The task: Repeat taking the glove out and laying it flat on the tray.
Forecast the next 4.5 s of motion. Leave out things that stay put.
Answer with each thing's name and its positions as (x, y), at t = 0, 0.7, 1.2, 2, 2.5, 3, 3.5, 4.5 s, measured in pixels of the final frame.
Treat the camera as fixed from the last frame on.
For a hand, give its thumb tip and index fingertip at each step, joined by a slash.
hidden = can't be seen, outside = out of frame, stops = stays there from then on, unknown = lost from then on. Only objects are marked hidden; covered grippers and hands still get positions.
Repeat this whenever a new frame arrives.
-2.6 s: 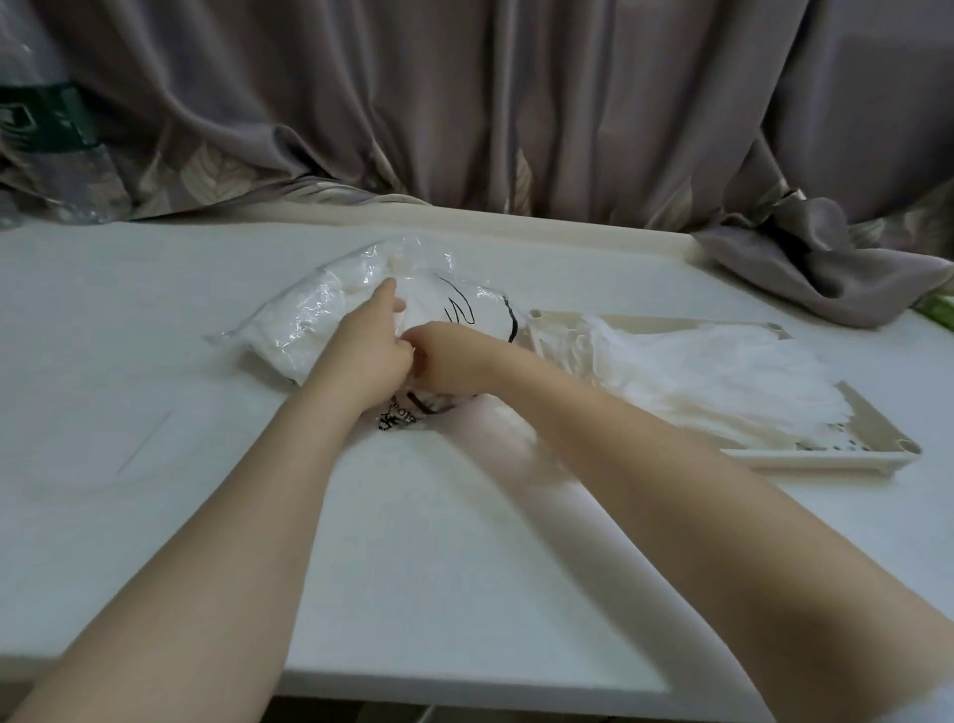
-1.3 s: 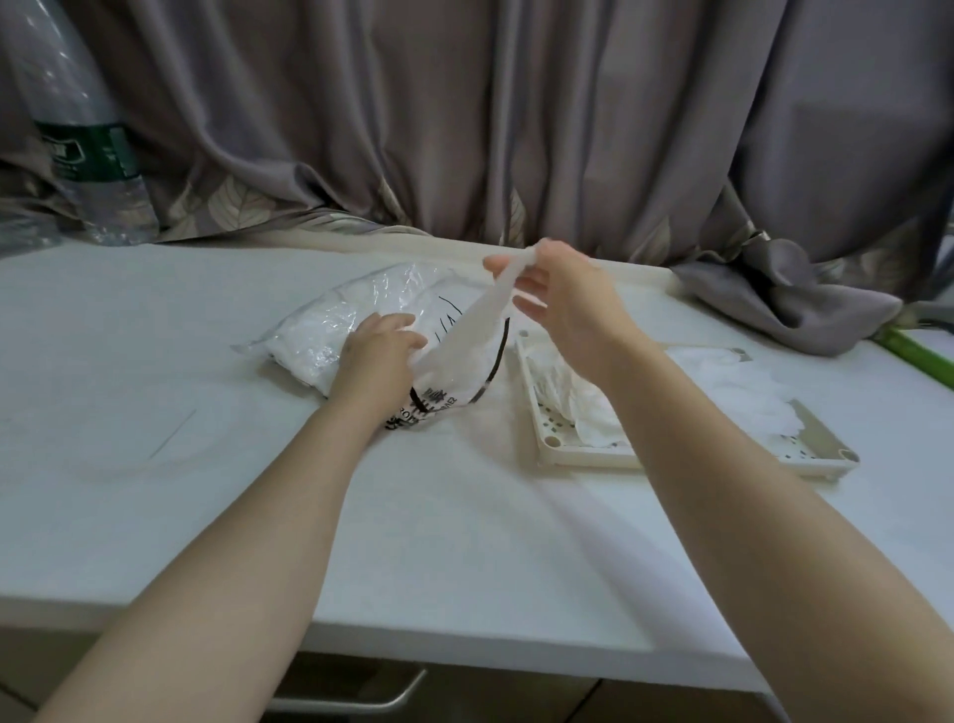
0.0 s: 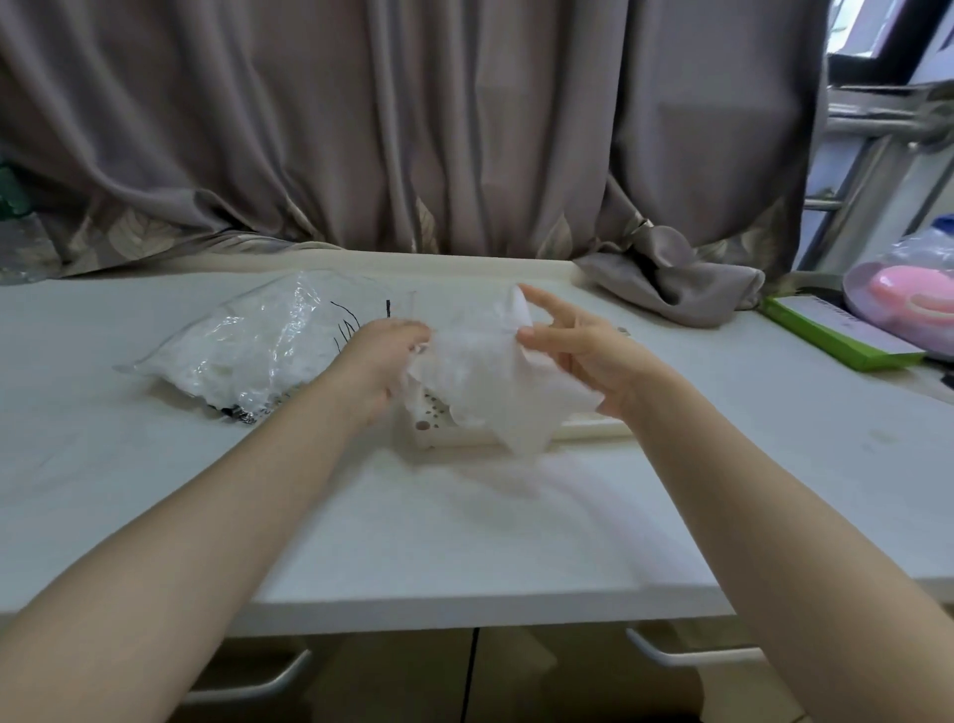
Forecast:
thin white glove: (499, 376) (557, 325) (598, 290) (559, 363) (535, 365) stops
left hand: (427, 329)/(438, 327) (529, 275)/(548, 267) (543, 234)/(542, 243) (517, 371)/(487, 378) (509, 393)/(467, 345) (518, 383)/(461, 353) (528, 402)/(479, 351) (304, 354)/(301, 294)
right hand: (512, 343)/(499, 291) (590, 303)/(573, 296) (619, 252)/(629, 269) (583, 342)/(587, 362) (567, 385)/(573, 351) (585, 377)/(629, 390) (548, 412)/(555, 343) (298, 391)/(300, 383)

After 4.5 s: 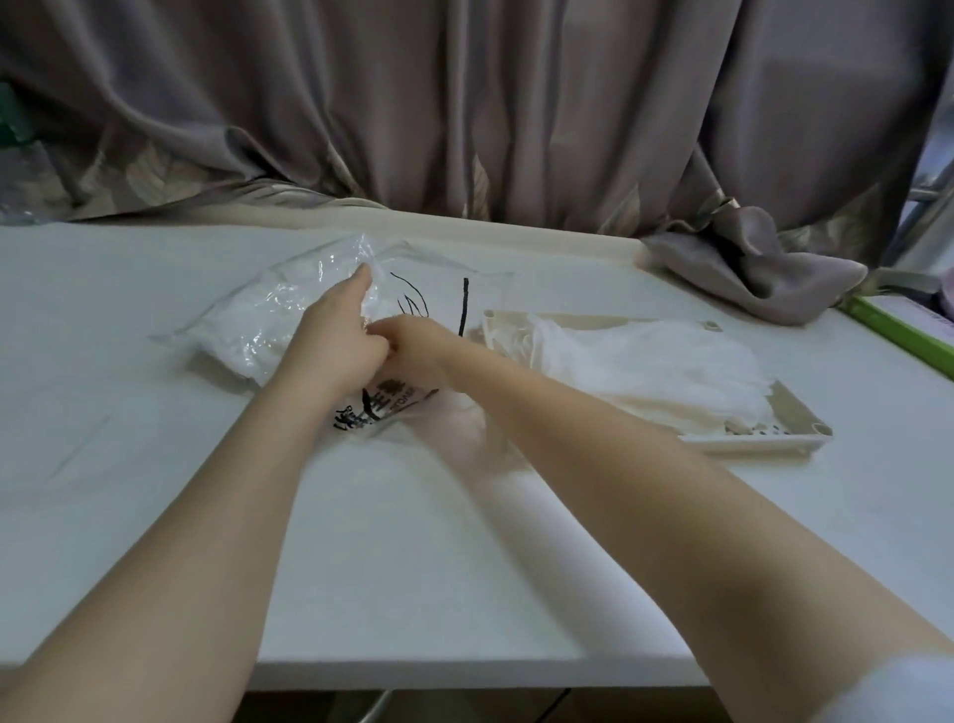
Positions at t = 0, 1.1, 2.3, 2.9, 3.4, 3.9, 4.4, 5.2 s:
thin white glove: hidden (422, 320) (453, 306) (584, 273) (710, 399) (720, 418) (819, 398) (728, 225)
left hand: (372, 334)/(368, 263) (377, 255)/(385, 278) (413, 274)/(391, 281) (552, 331)/(525, 258) (643, 310)/(649, 325) (673, 271)/(681, 289) (753, 293)/(732, 303) (635, 209)/(646, 201)
right hand: (364, 377)/(364, 367) (479, 335)/(451, 304) (536, 221)/(512, 237) (653, 208)/(677, 239) (719, 236)/(685, 324) (688, 332)/(682, 346) (729, 294)/(733, 325) (761, 255)/(764, 244)

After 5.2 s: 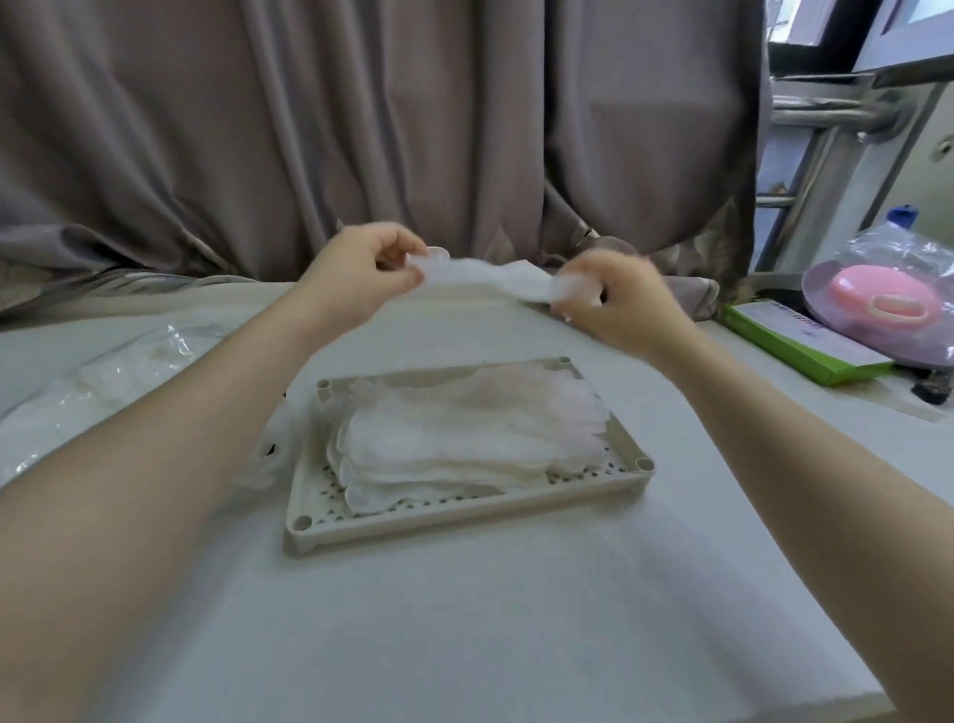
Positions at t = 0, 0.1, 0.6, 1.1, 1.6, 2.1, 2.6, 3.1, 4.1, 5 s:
clear plastic bag of gloves: (104, 395) (104, 395) (104, 395) (104, 395) (123, 414) (124, 420) (119, 413) stops
thin white glove: (489, 279) (485, 338) (459, 433) stops
thin white glove: hidden hidden hidden (262, 444) (262, 444) (260, 442) (296, 386) (348, 404) (395, 398) (475, 356)
left hand: (421, 269)/(427, 261) (411, 328)/(419, 323) (424, 407)/(392, 422) (448, 474)/(392, 392) (233, 388)/(267, 384) (271, 476)/(273, 402) (253, 393)/(234, 427) (192, 270)/(289, 275) (400, 305)/(424, 315) (432, 343)/(436, 349)
right hand: (555, 297)/(559, 285) (546, 377)/(542, 358) (529, 373)/(539, 400) (478, 471)/(521, 378) (267, 387)/(256, 388) (291, 439)/(295, 440) (371, 350)/(359, 362) (395, 313)/(381, 331) (431, 389)/(467, 393) (530, 385)/(525, 358)

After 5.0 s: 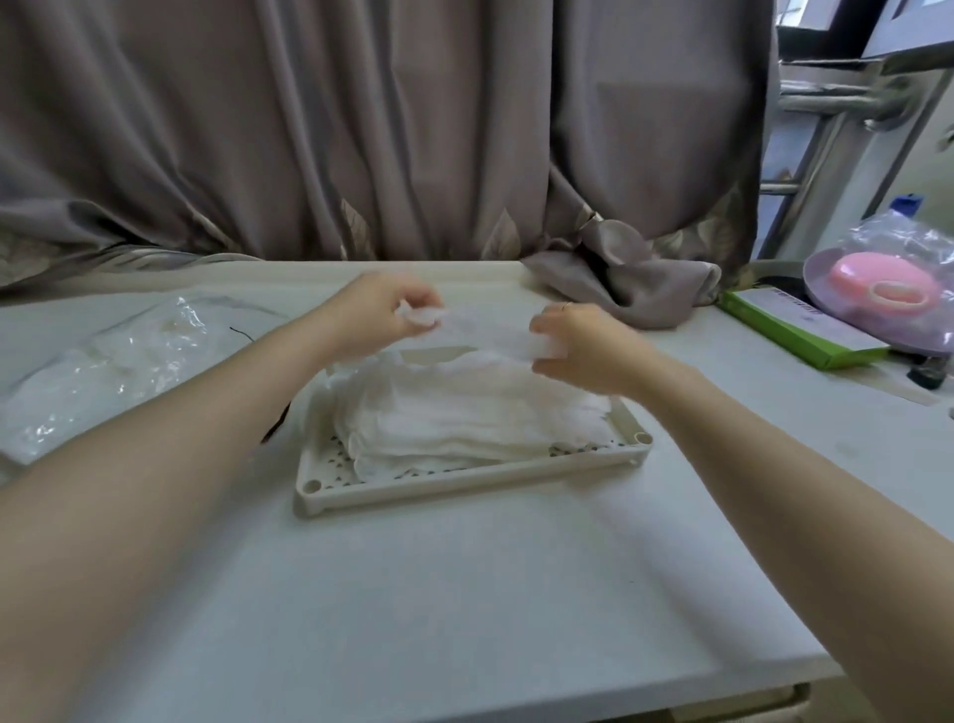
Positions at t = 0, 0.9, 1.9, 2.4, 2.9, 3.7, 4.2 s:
clear plastic bag of gloves: (127, 370) (127, 370) (124, 384) (125, 387) (131, 389) (137, 381) (137, 381)
thin white glove: (480, 331) (486, 396) stops
thin white glove: hidden hidden hidden hidden (308, 382) (450, 396) (471, 408)
left hand: (438, 318)/(442, 322) (476, 420)/(449, 395) (230, 430)/(201, 376) (250, 450)/(188, 353) (254, 440)/(216, 401) (388, 450)/(398, 372) (400, 350)/(404, 349)
right hand: (533, 361)/(529, 335) (442, 449)/(473, 372) (236, 383)/(255, 382) (248, 397)/(249, 401) (323, 299)/(308, 306) (465, 299)/(468, 313) (464, 345)/(469, 342)

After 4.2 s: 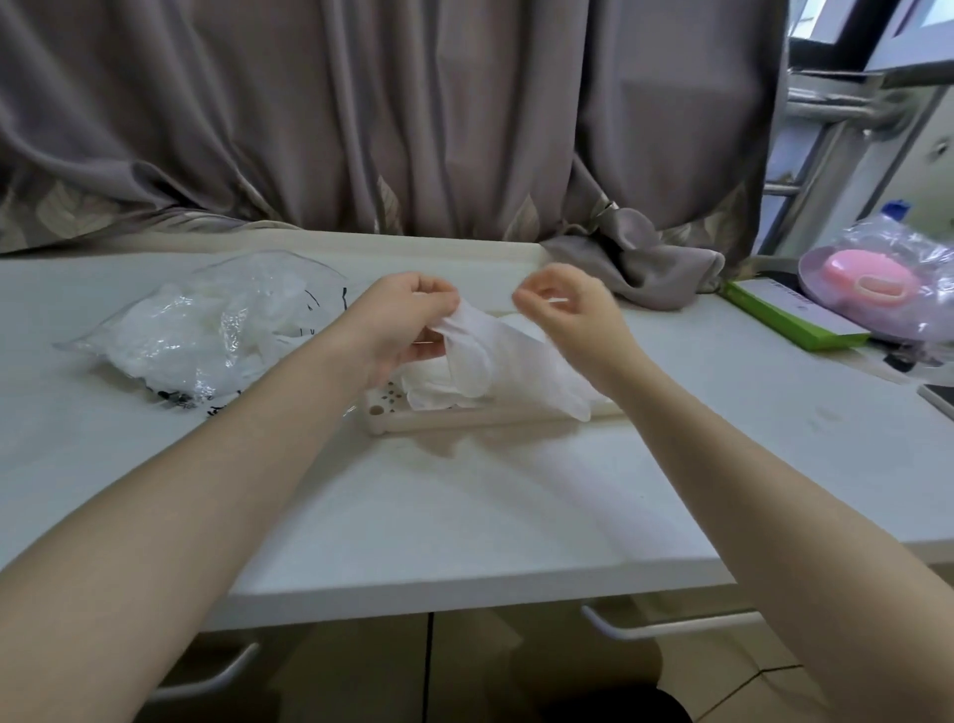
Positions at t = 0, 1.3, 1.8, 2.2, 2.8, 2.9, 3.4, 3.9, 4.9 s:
clear plastic bag of gloves: (216, 328) (216, 328) (216, 328) (216, 328) (216, 328) (190, 329) (203, 326) (192, 327) (202, 321)
thin white glove: (507, 358) (528, 215) (512, 349) (516, 367) (546, 358) stops
thin white glove: hidden hidden hidden hidden hidden hidden hidden (388, 307) (448, 367)
left hand: (456, 299)/(461, 297) (486, 180)/(495, 191) (465, 290)/(457, 304) (514, 354)/(499, 352) (335, 302)/(350, 309) (285, 329)/(303, 317) (285, 370)/(290, 318) (316, 355)/(319, 308) (254, 259)/(250, 277)
right hand: (512, 295)/(516, 294) (616, 200)/(610, 204) (566, 309)/(582, 316) (523, 349)/(517, 350) (380, 302)/(374, 306) (331, 315)/(314, 322) (304, 344)/(305, 358) (417, 220)/(418, 243) (437, 277)/(436, 294)

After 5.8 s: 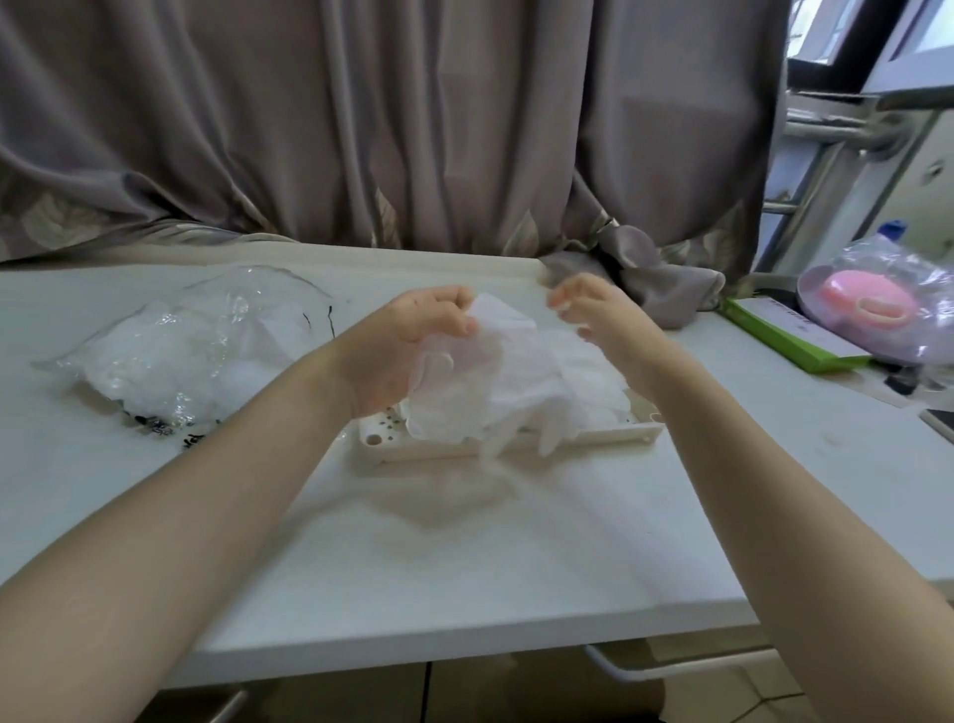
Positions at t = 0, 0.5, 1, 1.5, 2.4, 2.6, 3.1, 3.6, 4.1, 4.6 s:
clear plastic bag of gloves: (194, 346) (194, 346) (194, 346) (194, 346) (194, 346) (194, 346) (196, 349) (175, 350) (181, 351) (149, 352)
thin white glove: (499, 373) (493, 418) (550, 246) (506, 369) stops
thin white glove: hidden hidden hidden hidden hidden hidden hidden hidden (341, 365) (370, 327)
left hand: (480, 347)/(461, 327) (466, 373)/(489, 335) (467, 238)/(493, 221) (410, 356)/(432, 359) (476, 416)/(446, 349) (474, 417)/(439, 346) (290, 367)/(296, 341) (251, 363)/(276, 320) (329, 384)/(320, 378) (316, 370)/(335, 274)
right hand: (560, 319)/(541, 312) (547, 383)/(556, 392) (594, 204)/(597, 207) (532, 357)/(554, 363) (527, 425)/(525, 334) (558, 424)/(547, 346) (367, 355)/(334, 360) (244, 427)/(256, 398) (355, 323)/(350, 332) (395, 292)/(382, 290)

